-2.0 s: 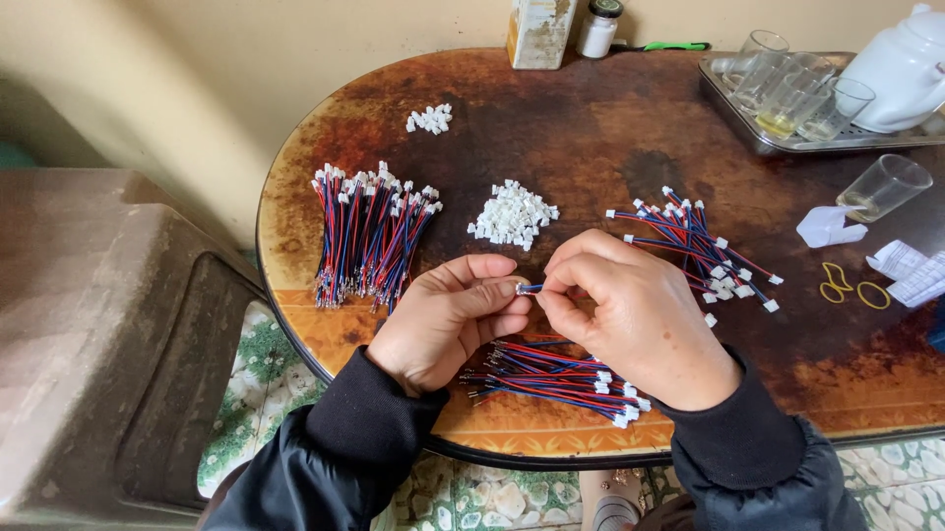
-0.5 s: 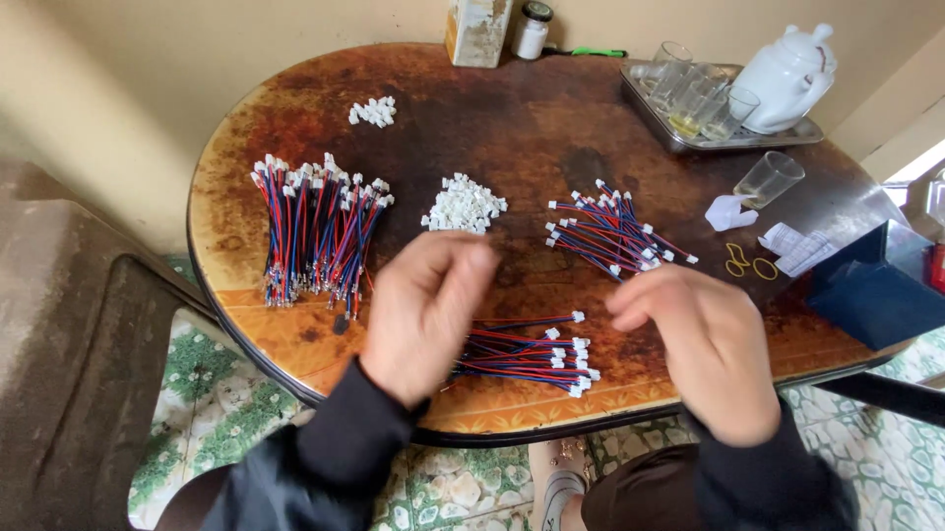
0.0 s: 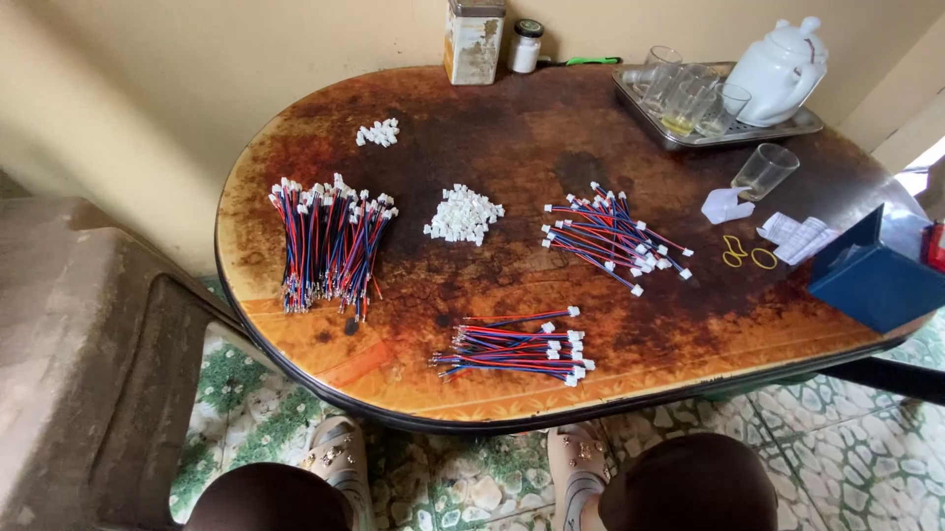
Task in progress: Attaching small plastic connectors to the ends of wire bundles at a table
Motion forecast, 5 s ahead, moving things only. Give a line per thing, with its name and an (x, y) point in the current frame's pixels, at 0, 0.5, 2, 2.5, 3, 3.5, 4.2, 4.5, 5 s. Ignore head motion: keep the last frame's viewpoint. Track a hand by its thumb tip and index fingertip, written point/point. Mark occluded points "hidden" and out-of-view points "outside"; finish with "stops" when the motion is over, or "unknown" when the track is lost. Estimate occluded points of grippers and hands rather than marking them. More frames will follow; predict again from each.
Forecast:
red, blue and black wire bundle: (521, 317) (521, 317) (538, 264) (511, 258) (507, 261) (504, 255) (527, 259) (534, 257) (529, 274)

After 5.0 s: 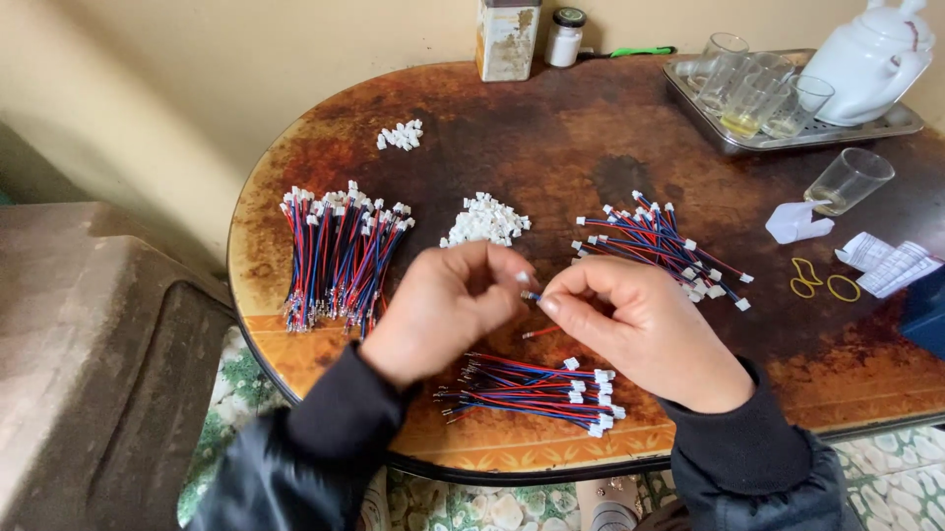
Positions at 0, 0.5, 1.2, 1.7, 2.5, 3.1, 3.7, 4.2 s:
red, blue and black wire bundle: (546, 307) (527, 294) (527, 294) (525, 295) (527, 301) (523, 302) (522, 300) (518, 294)
small white plastic connector: (523, 276) (512, 291) (509, 289) (509, 289) (517, 298) (517, 299) (515, 297) (504, 288)
left hand: (520, 290)/(528, 283) (525, 302)/(531, 287) (502, 281)/(518, 283) (500, 279)/(515, 284) (513, 291)/(520, 291) (513, 293)/(520, 296) (511, 291)/(520, 294) (495, 284)/(506, 284)
right hand: (547, 304)/(550, 317) (531, 295)/(523, 305) (537, 300)/(532, 306) (535, 297)/(534, 309) (540, 297)/(536, 308) (536, 300)/(538, 309) (533, 297)/(529, 309) (525, 296)/(516, 287)

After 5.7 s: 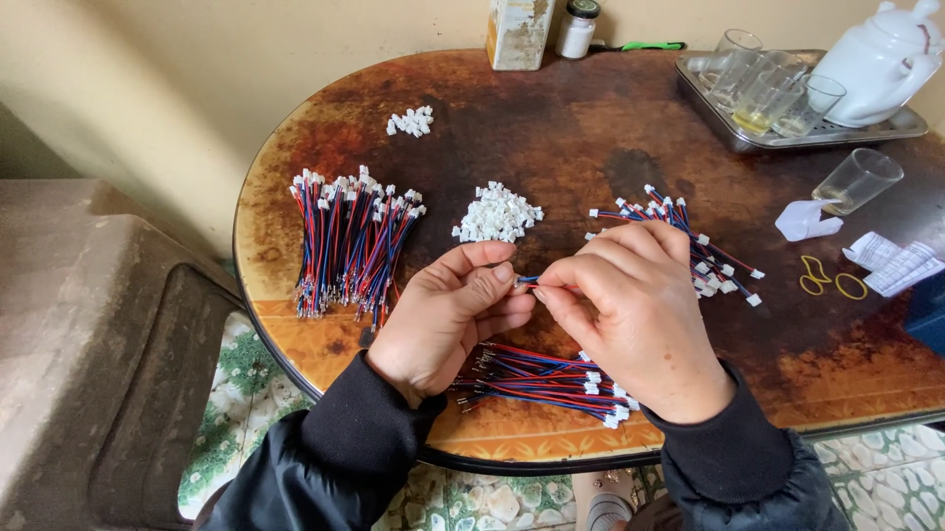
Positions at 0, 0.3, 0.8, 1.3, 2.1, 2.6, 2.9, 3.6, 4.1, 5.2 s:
red, blue and black wire bundle: hidden hidden hidden hidden (580, 357) (569, 313) (570, 319) (534, 299) (548, 286) (538, 282)
left hand: (503, 274)/(506, 255) (502, 275)/(505, 256) (505, 274)/(507, 257) (505, 276)/(505, 257) (551, 362)/(544, 357) (573, 343)/(561, 290) (570, 326)/(575, 332) (521, 298)/(525, 308) (511, 289)/(513, 274) (515, 277)/(523, 287)
right hand: (538, 281)/(555, 295) (541, 276)/(551, 292) (530, 280)/(542, 294) (533, 278)/(543, 287) (604, 366)/(614, 356) (594, 317)/(604, 309) (579, 327)/(581, 317) (542, 299)/(545, 274) (554, 296)/(551, 298) (545, 290)/(543, 289)

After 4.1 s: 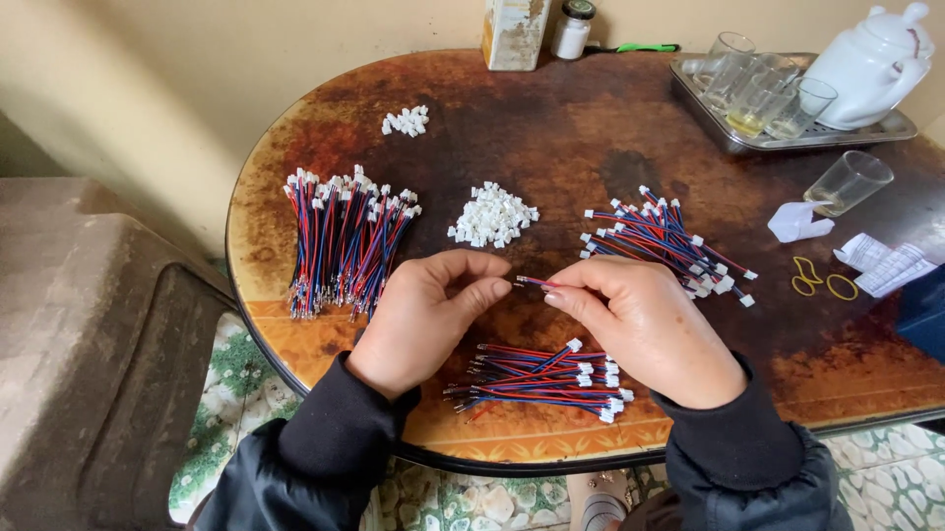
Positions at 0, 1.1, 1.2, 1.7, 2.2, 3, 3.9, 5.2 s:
red, blue and black wire bundle: (543, 285) (533, 281) (532, 278) (527, 276) (523, 270) (518, 285) (578, 264) (532, 292)
left hand: (506, 288)/(508, 273) (510, 276)/(518, 286) (507, 280)/(515, 277) (502, 272)/(511, 279) (497, 270)/(500, 281) (501, 278)/(502, 288) (474, 250)/(490, 246) (493, 284)/(509, 270)
right hand: (549, 295)/(546, 297) (540, 289)/(538, 288) (539, 287)/(537, 286) (534, 294)/(528, 282) (532, 282)/(528, 277) (526, 288)/(524, 302) (584, 261)/(584, 275) (548, 300)/(543, 309)

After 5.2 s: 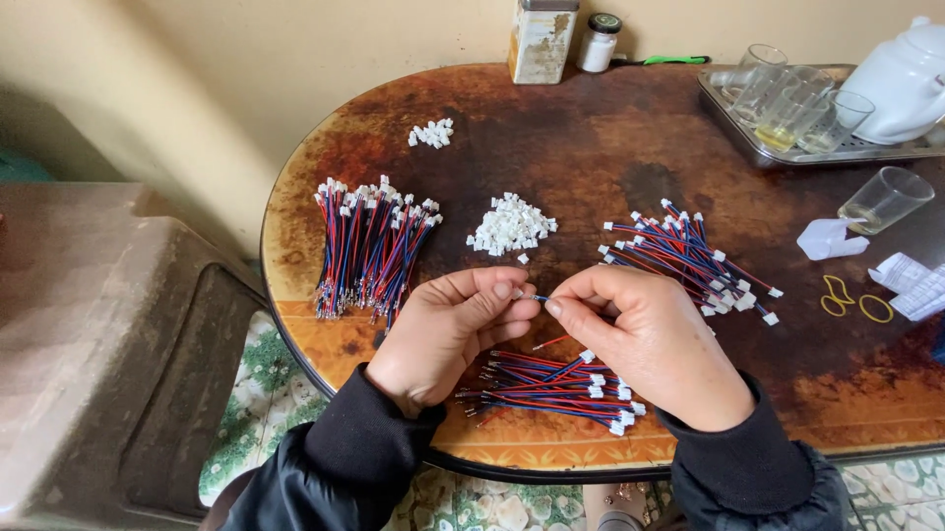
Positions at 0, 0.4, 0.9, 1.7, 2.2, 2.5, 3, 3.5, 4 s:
right hand: (556, 307)/(551, 316) (552, 307)/(552, 322) (548, 306)/(547, 322) (540, 307)/(539, 323) (538, 299)/(537, 318) (533, 297)/(532, 318) (538, 318)/(533, 312) (554, 303)/(554, 313) (548, 299)/(548, 309)

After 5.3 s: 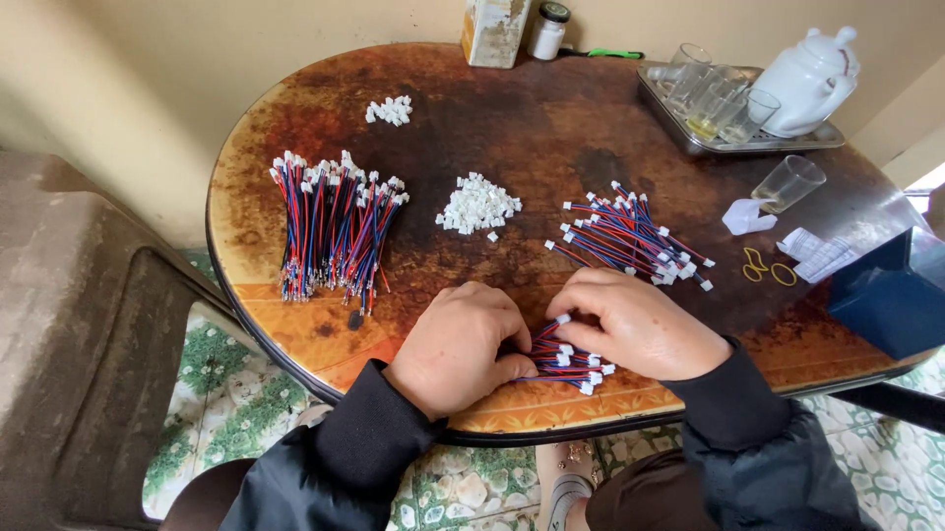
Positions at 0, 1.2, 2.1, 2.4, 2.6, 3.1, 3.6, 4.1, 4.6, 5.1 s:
red, blue and black wire bundle: (543, 330) (542, 256) (514, 265) (514, 269) (509, 263) (526, 255) (573, 245) (554, 257) (527, 271) (519, 275)
small white plastic connector: hidden hidden hidden hidden hidden hidden hidden (504, 224) (503, 264) (501, 271)
left hand: (532, 371)/(521, 352) (496, 263)/(494, 272) (494, 269)/(491, 278) (494, 270)/(494, 276) (489, 266)/(490, 276) (507, 253)/(505, 256) (486, 240)/(483, 238) (494, 232)/(499, 231) (497, 254)/(509, 254) (491, 260)/(501, 261)
right hand: (559, 330)/(551, 316) (585, 261)/(574, 261) (526, 272)/(525, 279) (524, 276)/(527, 283) (523, 270)/(513, 271) (542, 260)/(539, 268) (584, 247)/(583, 265) (567, 263)/(561, 264) (544, 275)/(539, 285) (536, 286)/(533, 294)

